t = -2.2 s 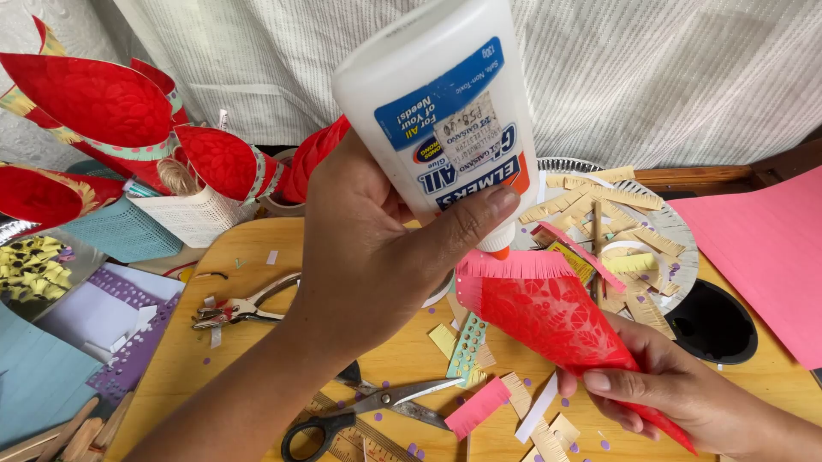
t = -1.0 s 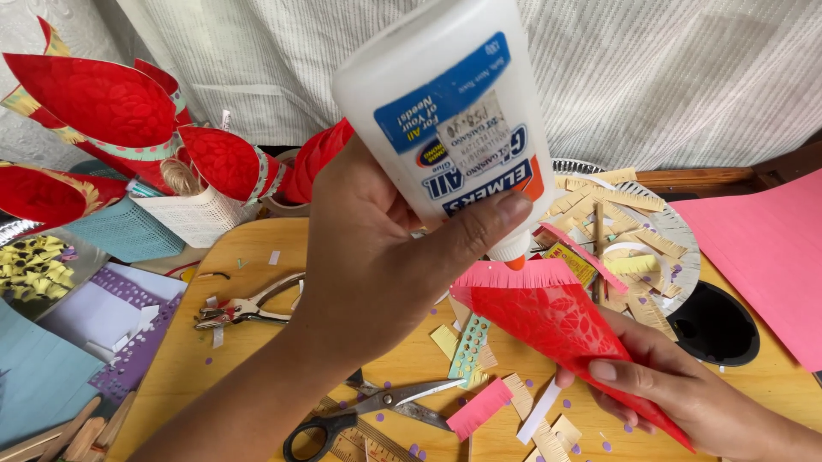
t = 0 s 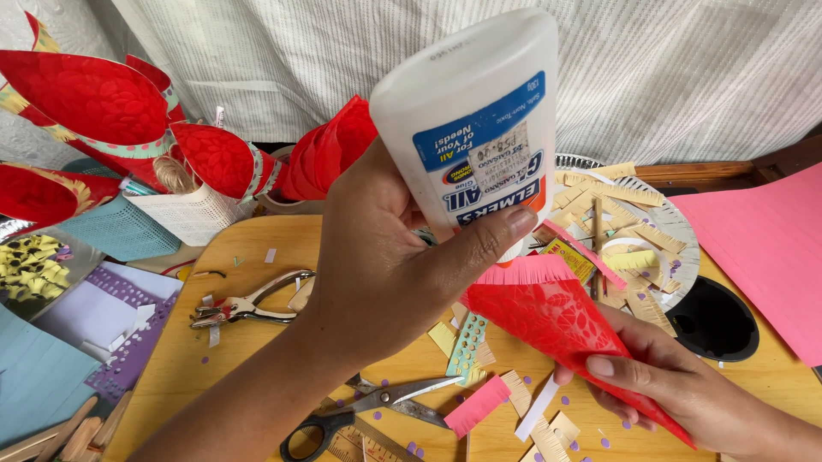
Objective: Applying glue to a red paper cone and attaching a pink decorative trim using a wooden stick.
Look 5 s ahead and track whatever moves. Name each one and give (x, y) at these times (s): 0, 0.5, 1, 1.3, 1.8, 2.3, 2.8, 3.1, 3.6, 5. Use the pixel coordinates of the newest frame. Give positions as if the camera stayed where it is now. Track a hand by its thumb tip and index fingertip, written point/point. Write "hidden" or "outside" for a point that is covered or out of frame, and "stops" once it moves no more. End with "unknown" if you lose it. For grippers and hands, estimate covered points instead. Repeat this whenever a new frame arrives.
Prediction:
white Elmer's glue bottle: (475, 144) (427, 116) (472, 143) (473, 143) (466, 140) (408, 108) (457, 134) (470, 141) (485, 153) (487, 164)
left hand: (528, 218)/(507, 170) (498, 181)/(489, 156) (526, 219)/(500, 177) (529, 219)/(503, 180) (522, 216)/(502, 174) (485, 175)/(462, 132) (526, 215)/(513, 182) (536, 223)/(522, 193) (536, 229)/(519, 192) (540, 234)/(523, 198)
right hand: (588, 362)/(546, 334) (586, 363)/(558, 355) (584, 367)/(556, 353) (584, 366)/(557, 355) (583, 370)/(547, 341) (585, 359)/(575, 356) (570, 370)/(563, 362) (576, 364)/(563, 363) (577, 366)/(562, 365) (580, 361)/(560, 358)

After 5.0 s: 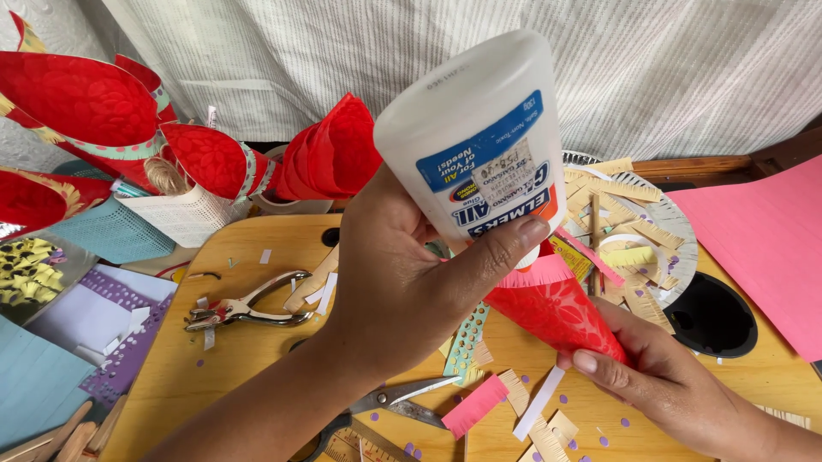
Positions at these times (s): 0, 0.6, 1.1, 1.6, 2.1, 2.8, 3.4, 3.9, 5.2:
white Elmer's glue bottle: (480, 159) (442, 129) (373, 94) (464, 143) (477, 153) (455, 137) (476, 158) (478, 161) (484, 168)
left hand: (534, 230)/(517, 194) (511, 205)/(502, 178) (438, 145)/(432, 114) (531, 222)/(514, 194) (538, 229)/(521, 198) (522, 215)/(511, 176) (535, 226)/(519, 199) (532, 229)/(516, 196) (537, 234)/(521, 207)
right hand: (578, 357)/(558, 354) (589, 350)/(552, 348) (596, 350)/(571, 302) (596, 348)/(579, 320) (595, 349)/(572, 320) (591, 345)/(572, 321) (589, 343)/(568, 322) (591, 345)/(568, 326) (578, 352)/(561, 328)

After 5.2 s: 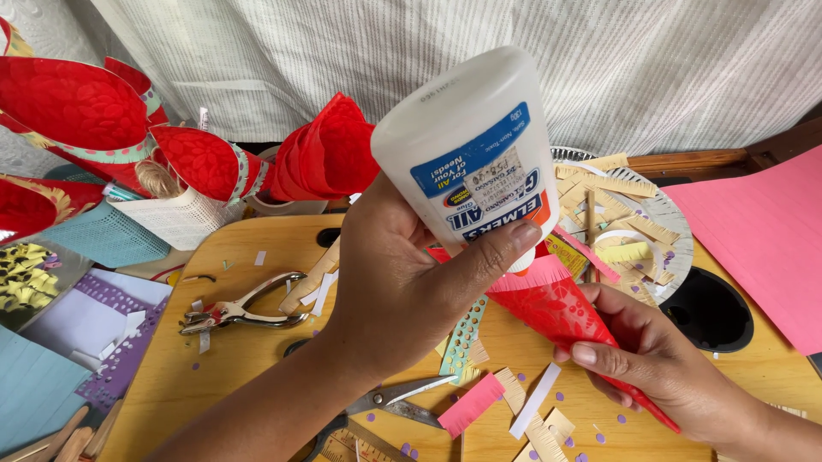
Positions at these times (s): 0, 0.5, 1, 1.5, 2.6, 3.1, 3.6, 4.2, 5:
white Elmer's glue bottle: (473, 167) (476, 168) (416, 129) (480, 173) (448, 148) (476, 165) (499, 191) (463, 157) (343, 103)
red paper cone with pink trim: (559, 311) (559, 311) (560, 304) (563, 313) (557, 310) (564, 311) (564, 315) (562, 312) (675, 220)
left hand: (526, 232)/(510, 205) (527, 236)/(511, 204) (485, 185)/(476, 156) (540, 248)/(527, 221) (520, 222)/(514, 190) (539, 242)/(526, 222) (551, 255)/(537, 237) (532, 236)/(523, 205) (419, 153)/(402, 102)
right hand: (573, 349)/(556, 324) (574, 349)/(558, 331) (585, 333)/(560, 301) (582, 343)/(563, 293) (578, 346)/(564, 293) (575, 357)/(573, 291) (573, 357)/(573, 292) (574, 360)/(571, 294) (627, 314)/(660, 256)

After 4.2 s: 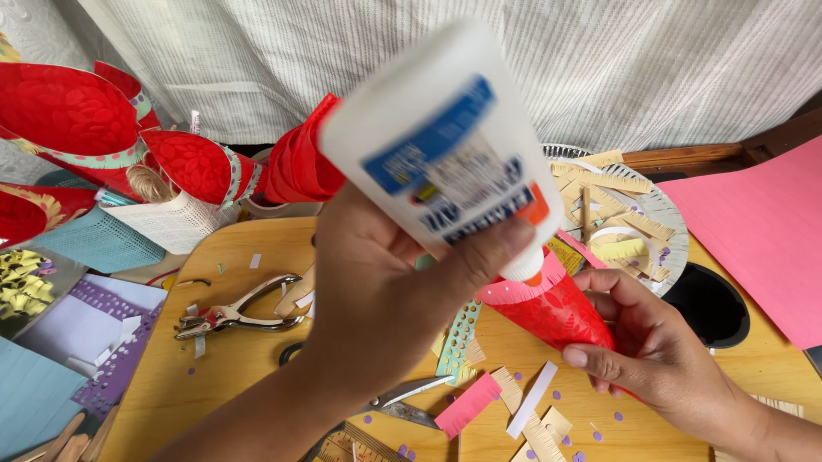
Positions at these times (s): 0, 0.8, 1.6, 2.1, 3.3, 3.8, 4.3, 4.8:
white Elmer's glue bottle: (450, 157) (324, 104) (399, 133) (465, 174) (486, 193) (487, 197) (460, 175) (489, 199)
red paper cone with pink trim: (557, 309) (668, 215) (579, 305) (580, 306) (569, 333) stops
left hand: (520, 235)/(511, 204) (401, 153)/(385, 102) (483, 207)/(469, 181) (531, 246)/(511, 224) (542, 262)/(528, 233) (543, 266)/(534, 234) (527, 243)/(514, 215) (549, 269)/(531, 245)
right hand: (570, 357)/(566, 291) (622, 311)/(655, 251) (588, 338)/(583, 355) (577, 357)/(567, 365) (583, 326)/(537, 361) (585, 327)/(558, 387) (588, 324)/(560, 400) (591, 321)/(563, 410)

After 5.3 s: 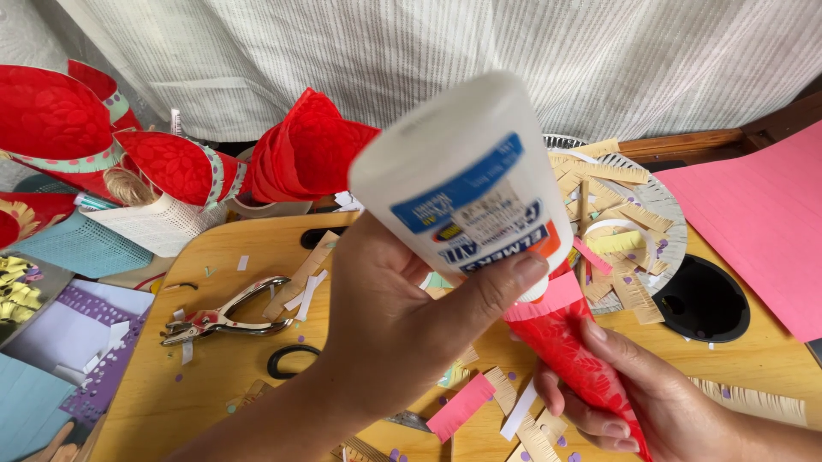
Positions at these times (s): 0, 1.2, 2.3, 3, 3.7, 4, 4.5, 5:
white Elmer's glue bottle: (467, 195) (485, 208) (485, 214) (494, 221) (498, 226) (499, 227) (435, 181) (485, 216)
left hand: (533, 271)/(519, 240) (546, 280)/(539, 254) (553, 275)/(546, 270) (557, 283)/(546, 272) (555, 284)/(549, 271) (552, 288)/(548, 268) (518, 249)/(505, 226) (555, 274)/(540, 273)
right hand: (587, 319)/(555, 402) (590, 306)/(540, 395) stops

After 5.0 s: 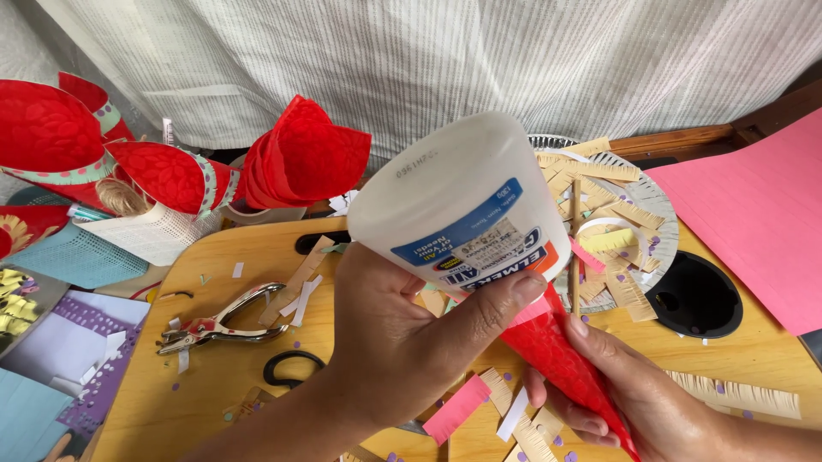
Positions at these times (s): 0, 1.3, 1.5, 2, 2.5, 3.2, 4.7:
white Elmer's glue bottle: (467, 218) (388, 167) (270, 106) (232, 161) (173, 224) (180, 232) (217, 251)
red paper cone with pink trim: (550, 346) (537, 337) (530, 327) (543, 318) (551, 310) (553, 301) (625, 227)
thin wooden stick: (575, 263) (575, 263) (575, 263) (575, 263) (575, 263) (575, 263) (489, 192)
left hand: (537, 274)/(524, 274) (477, 233)/(475, 215) (311, 125)/(300, 76) (235, 213)/(230, 144) (233, 247)/(245, 239) (261, 246)/(265, 240) (498, 284)/(498, 253)
right hand: (572, 316)/(531, 398) (569, 318)/(529, 401) (571, 322)/(530, 400) (582, 318)/(539, 384) (597, 308)/(548, 373) (595, 297)/(546, 366) (677, 247)/(597, 284)

